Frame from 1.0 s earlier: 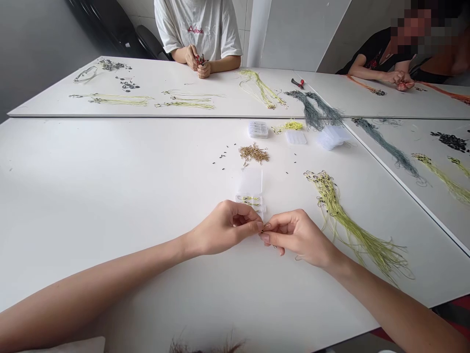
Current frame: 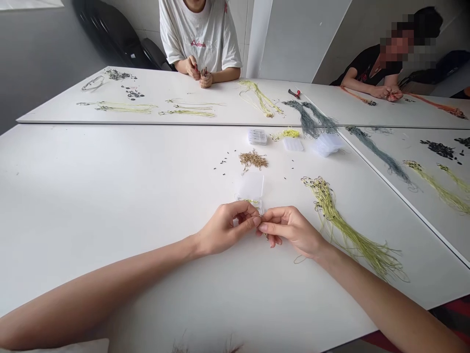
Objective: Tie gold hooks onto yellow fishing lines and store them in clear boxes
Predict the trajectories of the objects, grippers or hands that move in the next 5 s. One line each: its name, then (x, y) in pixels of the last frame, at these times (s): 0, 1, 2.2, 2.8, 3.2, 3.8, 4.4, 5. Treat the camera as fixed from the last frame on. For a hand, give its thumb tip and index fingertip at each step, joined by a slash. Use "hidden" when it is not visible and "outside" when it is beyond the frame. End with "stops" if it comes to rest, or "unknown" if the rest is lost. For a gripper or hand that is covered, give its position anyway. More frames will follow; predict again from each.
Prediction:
yellow fishing line with gold hook: (260, 222) (250, 209) (252, 212) (250, 210) stops
left hand: (260, 219)/(259, 226) (249, 209)/(254, 210) (252, 212)/(251, 220) (248, 205)/(246, 215) (250, 206)/(248, 214) (247, 213)/(253, 207) (244, 210)/(252, 211) (246, 208)/(252, 214)
right hand: (261, 228)/(259, 230) (254, 216)/(255, 217) (251, 222)/(253, 224) (253, 217)/(251, 217) (255, 217)/(252, 216) (255, 212)/(255, 212) stops

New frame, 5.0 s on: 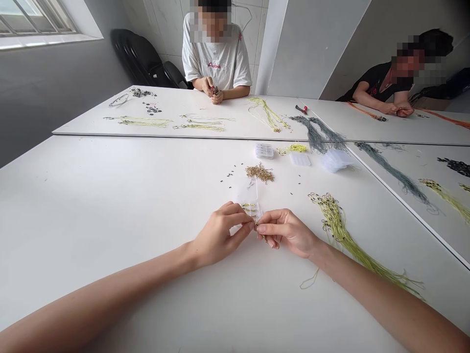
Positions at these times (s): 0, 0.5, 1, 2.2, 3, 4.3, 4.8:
yellow fishing line with gold hook: (255, 226) (256, 219) (257, 217) stops
left hand: (252, 225)/(258, 231) (255, 217)/(261, 229) (256, 217)/(268, 231) (260, 224)/(267, 238) (258, 222)/(259, 238) (258, 225)/(251, 244) (256, 222)/(253, 242)
right hand: (259, 230)/(259, 231) (258, 225)/(256, 230) (256, 223)/(256, 232) (261, 217)/(262, 225) (261, 217)/(258, 221) stops

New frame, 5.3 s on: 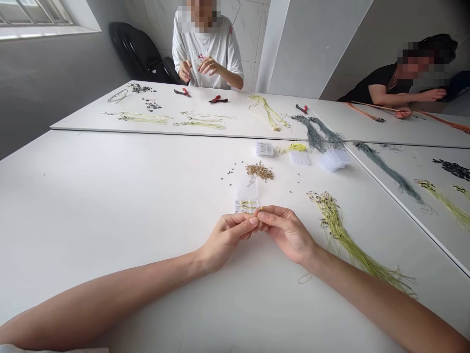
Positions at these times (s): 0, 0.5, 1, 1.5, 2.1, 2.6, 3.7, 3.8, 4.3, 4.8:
yellow fishing line with gold hook: (259, 213) (258, 214) (253, 221) (254, 222) (254, 223) (256, 222) (255, 219) (256, 219) (260, 212) (264, 212)
left hand: (258, 219)/(259, 235) (257, 219)/(256, 235) (250, 212)/(254, 221) (250, 217)/(253, 221) (255, 216)/(255, 216) (256, 220)/(257, 216) (254, 217)/(255, 198) (255, 217)/(255, 197) (257, 216)/(255, 205) (264, 217)/(270, 226)
right hand: (261, 216)/(258, 216) (260, 217)/(257, 218) (255, 228)/(255, 232) (256, 227)/(258, 232) (255, 225)/(258, 231) (257, 226)/(257, 231) (257, 223)/(255, 227) (258, 222)/(254, 226) (264, 216)/(262, 218) (267, 213)/(266, 217)

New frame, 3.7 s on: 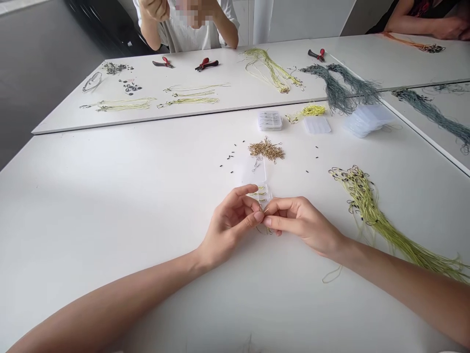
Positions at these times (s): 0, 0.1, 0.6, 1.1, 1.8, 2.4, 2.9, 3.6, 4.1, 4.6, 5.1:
yellow fishing line with gold hook: (263, 218) (263, 218) (268, 209) (273, 209) (274, 208) (278, 205) (277, 203) (267, 218) (268, 217) (271, 210) (269, 209)
left hand: (261, 215)/(260, 191) (262, 216)/(260, 190) (265, 215)/(261, 199) (273, 216)/(283, 224) (274, 214)/(282, 228) (278, 228)/(281, 233) (259, 209)/(261, 219) (262, 219)/(265, 226) (247, 198)/(246, 210) (268, 222)/(270, 233) (269, 223)/(274, 232)
right hand: (265, 222)/(264, 228) (266, 222)/(262, 226) (273, 214)/(272, 216) (278, 211)/(276, 217) (277, 211)/(273, 213) (282, 198)/(280, 201) (279, 206)/(278, 209) (268, 226)/(264, 226) (270, 224)/(269, 225) (273, 209)/(271, 211) (269, 212)/(266, 214)

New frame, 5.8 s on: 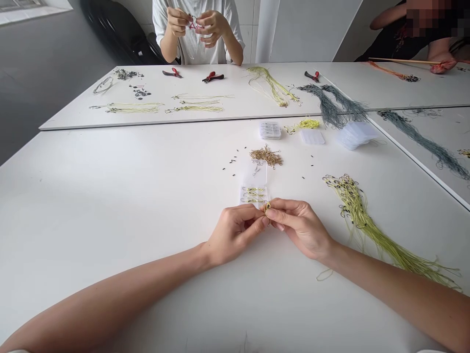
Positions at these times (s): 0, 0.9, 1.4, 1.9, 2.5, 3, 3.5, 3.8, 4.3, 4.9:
yellow fishing line with gold hook: (267, 210) (267, 212) (262, 219) (262, 220) (265, 218) (266, 217) (267, 213) (270, 211) (272, 212) (272, 215)
left hand: (268, 220)/(272, 228) (266, 222)/(267, 228) (261, 214)/(264, 207) (259, 213)/(262, 209) (261, 222)/(268, 218) (262, 219)/(268, 215) (263, 216)/(267, 207) (261, 217)/(269, 215) (271, 223)/(280, 217) (275, 226)/(282, 237)
right hand: (267, 213)/(266, 215) (269, 214)/(270, 221) (263, 223)/(264, 229) (264, 225)/(265, 231) (266, 223)/(268, 229) (267, 223)/(268, 229) (269, 216)/(269, 221) (273, 207)/(272, 211) (274, 212)/(274, 214) (274, 214)/(272, 216)

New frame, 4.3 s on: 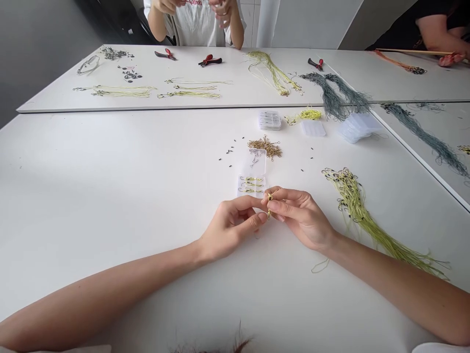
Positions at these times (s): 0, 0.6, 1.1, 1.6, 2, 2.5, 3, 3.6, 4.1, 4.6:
yellow fishing line with gold hook: (269, 205) (269, 208) (268, 208) (264, 207) (265, 218) (269, 220) (267, 216) stops
left hand: (267, 216)/(276, 210) (272, 219)/(278, 231) (271, 221)/(279, 226) (257, 203)/(260, 204) (255, 203)/(258, 202) (253, 211)/(263, 196) (266, 220)/(267, 202) (260, 210)/(258, 217) (256, 208)/(260, 210) (259, 225)/(267, 212)
right hand: (271, 205)/(271, 206) (271, 207)/(268, 209) (270, 207)/(270, 212) (271, 208)/(268, 208) (271, 223)/(265, 221) (274, 220)/(270, 220) (273, 217)/(270, 221) (270, 218)/(270, 223) (272, 218)/(267, 218) (271, 216)/(266, 219)

